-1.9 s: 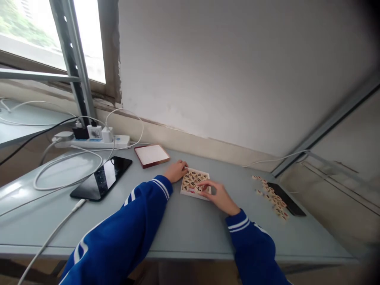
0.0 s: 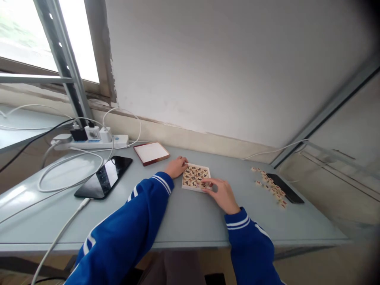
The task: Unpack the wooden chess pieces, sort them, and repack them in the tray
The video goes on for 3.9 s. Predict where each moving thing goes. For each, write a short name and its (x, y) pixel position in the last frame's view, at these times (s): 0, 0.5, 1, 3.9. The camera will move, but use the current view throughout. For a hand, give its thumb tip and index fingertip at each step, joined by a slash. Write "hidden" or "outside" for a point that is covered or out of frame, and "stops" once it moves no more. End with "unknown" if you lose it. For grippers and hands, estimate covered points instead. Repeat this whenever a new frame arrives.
right hand: (203, 188)/(202, 181) (205, 184)/(206, 187) (222, 179)/(220, 179) unknown

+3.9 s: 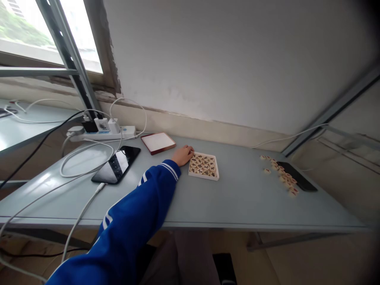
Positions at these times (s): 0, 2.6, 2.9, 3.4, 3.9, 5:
round wooden chess piece, red character: (267, 170) (261, 167) (205, 153) (194, 152) stops
round wooden chess piece, red character: (262, 158) (262, 158) (262, 158) (262, 158) hidden (240, 154)

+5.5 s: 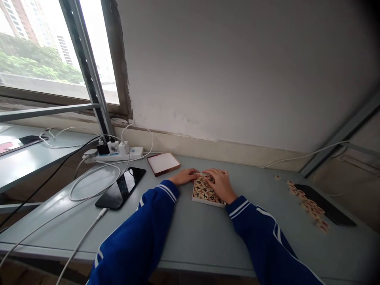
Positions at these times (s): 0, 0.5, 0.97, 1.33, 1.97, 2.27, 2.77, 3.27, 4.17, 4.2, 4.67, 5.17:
round wooden chess piece, red character: (277, 177) (277, 177) (277, 177) (277, 177) (235, 174) (218, 173) (212, 178) stops
round wooden chess piece, red character: hidden hidden hidden hidden hidden hidden hidden hidden hidden hidden (240, 186) (233, 183)
round wooden chess piece, red character: hidden hidden hidden hidden hidden hidden hidden hidden (257, 176) (254, 175) (233, 175) hidden
right hand: (206, 178)/(203, 173) (214, 175)/(210, 173) (216, 173)/(212, 171) (257, 172)/(261, 166) unknown

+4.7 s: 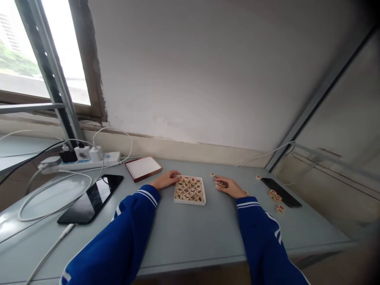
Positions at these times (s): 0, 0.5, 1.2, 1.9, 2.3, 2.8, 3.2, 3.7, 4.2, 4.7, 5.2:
round wooden chess piece, red character: (218, 184) (212, 182) (200, 181) (199, 180) (199, 180) (199, 180) (199, 180) (199, 180) (199, 180) (199, 180) hidden
round wooden chess piece, red character: hidden hidden hidden (221, 184) (219, 183) (220, 172) (179, 181) (179, 182) (179, 183) (179, 183) hidden
round wooden chess piece, red character: hidden hidden hidden (215, 179) (215, 179) (215, 179) (215, 179) (215, 179) (215, 179) (212, 177) (186, 183)
right hand: (218, 188)/(214, 180) (211, 184)/(211, 180) (197, 180)/(198, 173) (219, 181)/(223, 179) (216, 185)/(219, 185) (216, 173)/(218, 172) (182, 185)/(178, 180) (183, 185)/(177, 180) (218, 181)/(220, 179) (210, 177)/(212, 176) (187, 187)/(184, 181)

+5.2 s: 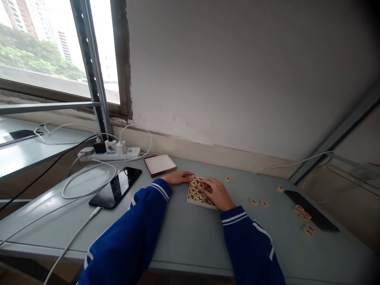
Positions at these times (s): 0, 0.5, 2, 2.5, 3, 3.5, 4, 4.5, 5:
round wooden chess piece, red character: (228, 179) hidden (210, 185) (207, 185) (207, 185) (207, 185) hidden hidden hidden
round wooden chess piece, red character: (254, 202) (254, 202) (254, 202) (247, 198) (216, 187) (214, 188) (214, 188) (214, 188) hidden
round wooden chess piece, red character: (265, 203) (265, 203) (265, 203) (265, 203) (265, 203) (265, 203) (262, 205) (261, 206) (193, 188)
left hand: (194, 181)/(196, 176) (193, 180)/(195, 175) (193, 181)/(196, 177) (193, 180)/(194, 174) (192, 183)/(195, 175) (192, 184)/(195, 175) (193, 183)/(195, 175) (192, 184)/(194, 180) (188, 184)/(187, 188)
right hand: (201, 188)/(199, 182) (217, 179)/(214, 173) (212, 187)/(209, 180) (247, 201)/(248, 199) (215, 189)/(213, 185) (214, 190)/(213, 186) (244, 190)/(246, 186) (258, 203)/(258, 204) (195, 192)/(192, 186)

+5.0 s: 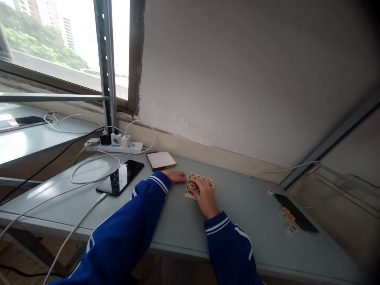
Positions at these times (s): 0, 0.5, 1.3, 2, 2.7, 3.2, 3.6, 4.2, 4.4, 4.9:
small bunch of wooden chess pieces: (287, 214) (287, 214) (279, 211) (265, 205) (248, 198) stops
left hand: (186, 180)/(185, 184) (192, 184)/(184, 190) (194, 193)/(186, 197) (193, 184)/(188, 189) (191, 177)/(187, 182) (192, 173)/(188, 179) stops
right hand: (192, 187)/(190, 181) (201, 185)/(198, 179) (276, 212)/(278, 206) (241, 189)/(238, 188) (209, 179)/(207, 176) (209, 181)/(207, 180) (206, 182)/(205, 178) (200, 182)/(200, 176) (200, 182)/(202, 181) (209, 179)/(208, 178)

